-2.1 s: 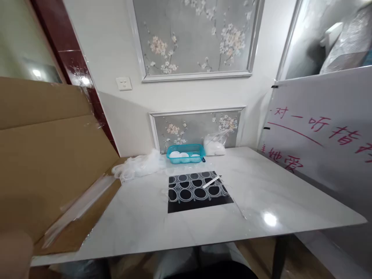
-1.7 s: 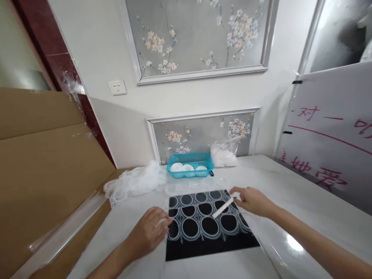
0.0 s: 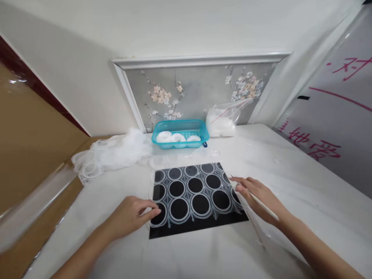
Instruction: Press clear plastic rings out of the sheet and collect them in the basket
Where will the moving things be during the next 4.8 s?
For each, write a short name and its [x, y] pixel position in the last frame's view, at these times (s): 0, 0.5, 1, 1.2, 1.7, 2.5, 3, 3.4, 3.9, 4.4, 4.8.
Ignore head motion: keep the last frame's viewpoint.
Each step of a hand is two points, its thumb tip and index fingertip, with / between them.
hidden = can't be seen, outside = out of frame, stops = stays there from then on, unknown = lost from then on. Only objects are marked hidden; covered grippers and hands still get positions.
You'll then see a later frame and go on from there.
white craft knife: [257, 201] [253, 198] [249, 195] [262, 202] [217, 208] [180, 203] [182, 213] [184, 229] [215, 175] [207, 208] [210, 218]

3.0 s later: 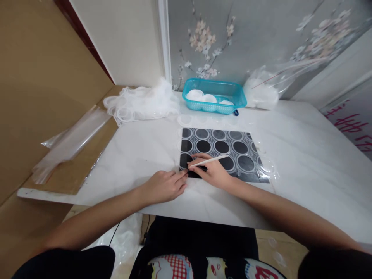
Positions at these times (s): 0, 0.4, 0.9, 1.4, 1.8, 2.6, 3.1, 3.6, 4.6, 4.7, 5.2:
white craft knife: [208, 161] [208, 173] [267, 126] [233, 161] [236, 169] [290, 128] [248, 161] [238, 182] [279, 163] [279, 163] [274, 176]
left hand: [185, 184]/[186, 176] [187, 185]/[187, 178] [188, 185]/[188, 182] [204, 190]/[201, 177] [206, 189]/[202, 177] [204, 191]/[202, 176] [226, 193]/[221, 177] [231, 192]/[225, 173] [248, 189]/[240, 172] [248, 189]/[240, 172] [249, 192]/[242, 171]
right hand: [191, 167]/[188, 168] [193, 172]/[188, 173] [230, 127]/[224, 128] [213, 165]/[210, 166] [215, 166]/[210, 166] [246, 133]/[236, 132] [233, 164]/[230, 167] [232, 167]/[226, 169] [256, 164]/[249, 168] [256, 163]/[249, 167] [278, 150]/[269, 148]

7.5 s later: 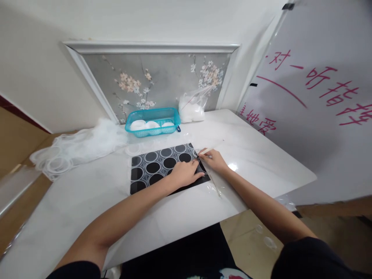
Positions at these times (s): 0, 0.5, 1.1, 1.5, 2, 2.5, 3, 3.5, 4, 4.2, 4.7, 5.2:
white craft knife: [210, 148] [204, 151] [208, 171] [196, 152] [198, 155] [190, 157] [181, 159] [183, 168] [176, 147] [163, 164] [179, 149] [172, 158]
left hand: [203, 173]/[196, 164] [203, 174]/[198, 164] [207, 177]/[197, 167] [200, 186]/[188, 175] [198, 185]/[188, 174] [196, 194]/[186, 175] [181, 193]/[172, 180] [180, 193]/[172, 182] [167, 194]/[163, 180] [158, 198]/[153, 188] [159, 201]/[154, 190] [159, 202]/[153, 191]
right hand: [199, 154]/[198, 157] [200, 154]/[199, 158] [206, 151]/[201, 151] [188, 155]/[187, 159] [187, 162]/[185, 166] unknown

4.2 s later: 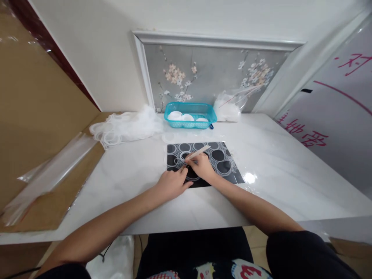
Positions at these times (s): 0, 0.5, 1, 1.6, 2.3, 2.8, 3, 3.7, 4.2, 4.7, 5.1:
white craft knife: [197, 153] [217, 141] [207, 149] [198, 154] [198, 154] [195, 143] [193, 137] [183, 155] [201, 113] [248, 101] [256, 106]
bunch of clear plastic rings: hidden hidden hidden hidden hidden hidden hidden hidden [189, 115] [212, 135] [212, 143]
left hand: [190, 183]/[184, 173] [191, 185]/[184, 175] [191, 186]/[184, 175] [191, 187]/[185, 176] [191, 188]/[185, 177] [190, 187]/[184, 173] [191, 187]/[182, 174] [191, 189]/[181, 174] [188, 184]/[178, 177] [205, 127]/[199, 113] [201, 135]/[213, 122]
right hand: [185, 161]/[184, 164] [199, 143]/[198, 145] [194, 150]/[193, 152] [187, 162]/[186, 163] [187, 161]/[186, 164] unknown

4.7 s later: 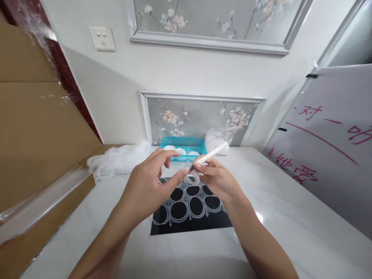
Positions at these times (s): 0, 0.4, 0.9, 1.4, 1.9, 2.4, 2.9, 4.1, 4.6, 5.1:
white craft knife: [210, 156] [215, 161] [211, 165] [205, 167] [190, 179] [188, 188] stops
bunch of clear plastic rings: [192, 177] [193, 185] [183, 187] [181, 193] [171, 184] [175, 188] [181, 193] [194, 199] [198, 198] [198, 194]
left hand: [183, 172]/[179, 160] [186, 176]/[195, 164] [181, 174]/[183, 178] [180, 183]/[185, 185] [174, 168]/[176, 169] [182, 176]/[181, 179] [185, 177]/[183, 180] [203, 221]/[211, 165] [201, 208]/[204, 159] [194, 184]/[189, 187]
right hand: [194, 164]/[196, 166] [196, 171]/[196, 172] [194, 182]/[193, 183] [191, 187]/[190, 186] [190, 193]/[195, 192] [192, 170]/[174, 196] [189, 175]/[165, 220] [190, 193]/[181, 184] [183, 206]/[182, 172] [178, 216]/[183, 166]

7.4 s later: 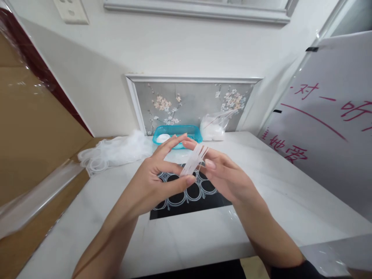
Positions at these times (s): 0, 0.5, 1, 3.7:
bunch of clear plastic rings: [195, 161] [200, 165] [192, 169] [202, 156]
left hand: [195, 179]/[195, 182] [193, 185]/[195, 188] [181, 175]/[182, 168] unknown
right hand: [201, 159]/[185, 146] [212, 149]/[194, 154] [221, 158]/[179, 185] [216, 135]/[187, 141]

